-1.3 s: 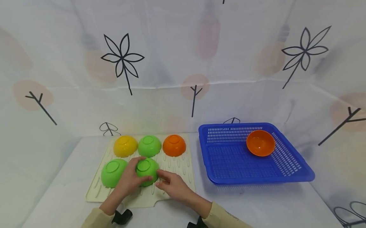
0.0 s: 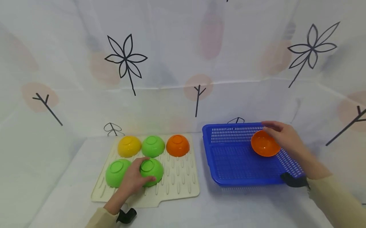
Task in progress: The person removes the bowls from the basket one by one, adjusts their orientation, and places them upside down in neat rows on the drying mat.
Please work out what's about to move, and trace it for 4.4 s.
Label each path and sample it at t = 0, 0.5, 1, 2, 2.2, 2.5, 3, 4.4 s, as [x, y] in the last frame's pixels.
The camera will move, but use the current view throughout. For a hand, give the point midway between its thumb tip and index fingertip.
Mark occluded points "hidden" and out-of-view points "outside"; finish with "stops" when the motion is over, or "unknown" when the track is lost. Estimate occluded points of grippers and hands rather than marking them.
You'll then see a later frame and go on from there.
orange plastic bowl: [265, 143] [265, 143] [265, 144] [264, 143] [264, 140] [262, 140] [251, 141] [212, 166]
right hand: [268, 125] [279, 128] [279, 134] [281, 135] [283, 134] [280, 134] [267, 137] [228, 157]

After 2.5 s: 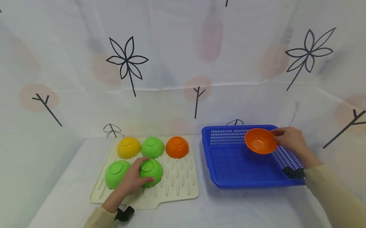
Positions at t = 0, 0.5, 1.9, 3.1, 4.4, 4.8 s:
orange plastic bowl: [261, 141] [250, 142] [212, 166] [190, 177] [190, 173] [188, 170]
left hand: [157, 169] [157, 169] [157, 169] [185, 180] [185, 173] [183, 171]
right hand: [279, 136] [266, 138] [227, 158] [206, 167] [207, 165] [208, 163]

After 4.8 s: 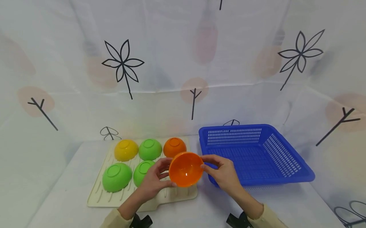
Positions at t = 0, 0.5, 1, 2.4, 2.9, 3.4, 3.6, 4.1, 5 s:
orange plastic bowl: [186, 170] [181, 166] [182, 169] [183, 176] [180, 176] [177, 178] [177, 179] [176, 176] hidden
left hand: [181, 171] [176, 170] [180, 177] [181, 176] [180, 177] [177, 179] [177, 180] [178, 176] unknown
right hand: [205, 162] [204, 164] [200, 164] [197, 172] [194, 174] [188, 180] [188, 180] [187, 175] unknown

